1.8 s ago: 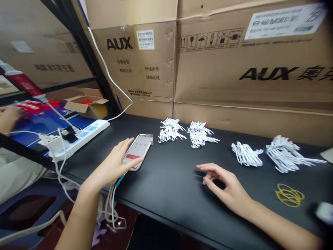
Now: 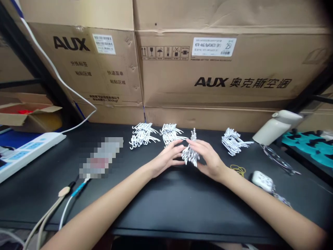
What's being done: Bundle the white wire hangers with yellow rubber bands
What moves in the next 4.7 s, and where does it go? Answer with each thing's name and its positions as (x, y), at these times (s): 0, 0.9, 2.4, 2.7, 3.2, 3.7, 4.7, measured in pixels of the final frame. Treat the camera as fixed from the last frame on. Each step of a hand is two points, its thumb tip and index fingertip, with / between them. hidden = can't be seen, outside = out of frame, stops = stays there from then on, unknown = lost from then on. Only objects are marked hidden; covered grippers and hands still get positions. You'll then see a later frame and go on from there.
bundle of white hangers: (191, 151) (180, 153) (184, 164) (183, 166) (188, 183) (188, 162) (183, 157)
yellow rubber band: hidden (179, 149) (180, 156) (181, 159) (183, 169) (186, 160) (177, 151)
left hand: (185, 148)/(187, 142) (189, 164)/(189, 145) (187, 172)/(190, 171) (182, 174)/(193, 179) (188, 196)/(191, 199) (200, 173)/(195, 170) (188, 158)/(192, 158)
right hand: (194, 159)/(189, 147) (188, 162)/(187, 159) (198, 163)/(198, 165) (198, 160)/(201, 164) (189, 160)/(187, 158) (189, 156)/(185, 155) (256, 182)/(252, 168)

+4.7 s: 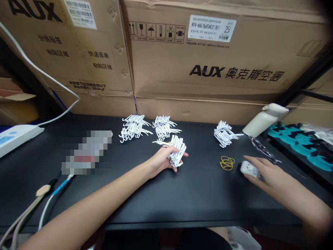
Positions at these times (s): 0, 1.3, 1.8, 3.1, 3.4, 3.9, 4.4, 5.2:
bundle of white hangers: (175, 150) (184, 164) (188, 166) (191, 171) (190, 175) (190, 180) (191, 166) (187, 166)
white earbud case: (250, 169) (247, 148) stops
yellow rubber band: (169, 144) (183, 153) (184, 157) (184, 163) (183, 167) (183, 172) (184, 155) (172, 140)
left hand: (180, 151)/(184, 150) (195, 164)/(189, 163) (190, 164)/(186, 157) (184, 159)/(187, 159) (183, 160)/(183, 166) (189, 166)/(181, 172) (179, 142)/(172, 151) (171, 139)/(169, 140)
right hand: (243, 171)/(240, 159) (187, 149)/(187, 154) (187, 152)/(190, 154) (187, 155)/(188, 156) (185, 158)/(188, 160) (184, 163)/(188, 165) (188, 151)/(191, 153) (183, 147)/(183, 150)

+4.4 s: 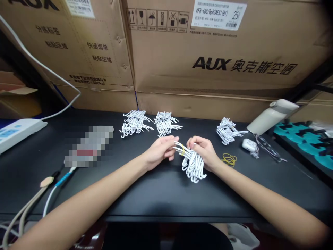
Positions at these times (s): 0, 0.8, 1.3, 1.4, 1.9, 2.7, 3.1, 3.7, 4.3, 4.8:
bundle of white hangers: (191, 162) (187, 162) (189, 162) (189, 162) (189, 162) (189, 162) (180, 153) (193, 128) (196, 126) (195, 126)
yellow rubber band: (184, 151) (173, 135) (180, 144) (184, 149) (238, 162) (240, 170) stops
left hand: (179, 138)/(172, 147) (172, 135)/(170, 136) (181, 146)/(180, 147) (182, 147)/(181, 147) (175, 133)/(174, 135) (173, 131)/(171, 135) (168, 129)/(166, 132) stops
right hand: (189, 147)/(192, 149) (184, 144)/(184, 147) (182, 149)/(178, 146) (188, 148)/(185, 147) (241, 162)/(243, 166) (219, 156)/(216, 145) (176, 163)/(175, 149) (194, 129)/(191, 126) (200, 125)/(195, 116) (202, 132)/(192, 120)

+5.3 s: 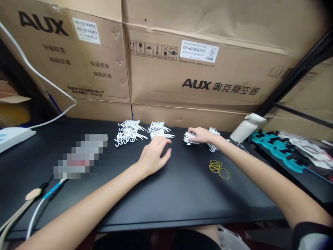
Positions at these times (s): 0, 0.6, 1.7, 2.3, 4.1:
bundle of white hangers: (190, 138) (188, 152) (185, 137) (177, 130) (180, 129)
white earbud case: (232, 152) (232, 152) (232, 152) (232, 152) (265, 172)
left hand: (170, 151)/(173, 146) (195, 155)/(189, 141) (186, 131)/(182, 126) (186, 154)/(186, 156) (185, 162)/(186, 164)
right hand: (189, 140)/(189, 136) (178, 148)/(187, 153) (182, 142)/(185, 129) (176, 131)/(173, 123) (262, 171)/(264, 169)

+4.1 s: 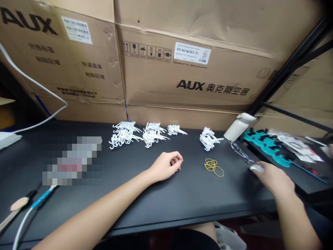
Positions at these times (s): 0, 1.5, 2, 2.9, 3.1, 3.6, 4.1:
bundle of white hangers: (208, 142) (208, 142) (208, 142) (208, 142) (208, 142) (197, 143) (192, 138)
bundle of white hangers: (208, 133) (208, 133) (208, 133) (208, 133) (208, 133) (198, 131) (194, 128)
white earbud case: (257, 168) hidden hidden (218, 132) stops
left hand: (181, 163)/(183, 165) (182, 164)/(183, 166) (182, 164)/(183, 166) (181, 163)/(182, 166) (181, 163)/(182, 166) (181, 163)/(183, 166) (165, 138)/(165, 135)

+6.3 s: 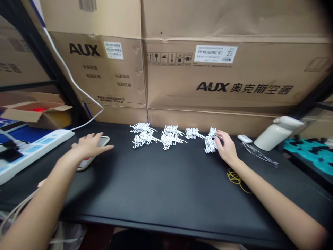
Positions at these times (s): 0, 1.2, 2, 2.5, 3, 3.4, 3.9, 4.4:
smartphone with charging cable: (93, 153) (85, 154) stops
bundle of white hangers: (193, 133) (193, 133) (193, 133) (192, 132) (189, 132) (182, 131) (185, 131) (185, 131)
bundle of white hangers: (210, 144) (210, 143) (211, 143) (209, 143) (209, 143) (209, 143) (204, 145) (191, 159)
bundle of white hangers: (171, 140) (171, 140) (162, 141) stops
bundle of white hangers: (172, 130) (172, 130) (175, 130) (168, 128) (165, 129) stops
left hand: (113, 143)/(103, 133) (178, 143)/(180, 141) (178, 131)/(179, 132) (171, 130)/(174, 130) (173, 131)/(175, 133) (174, 133)/(178, 132) (171, 152)/(176, 154) (185, 174)/(183, 161)
right hand: (216, 138)/(214, 134) (216, 138)/(214, 134) (216, 137)/(214, 133) (192, 134)/(192, 125) (186, 137)/(185, 129) (181, 136)/(182, 124) (202, 145)/(204, 142) (190, 173)/(189, 150)

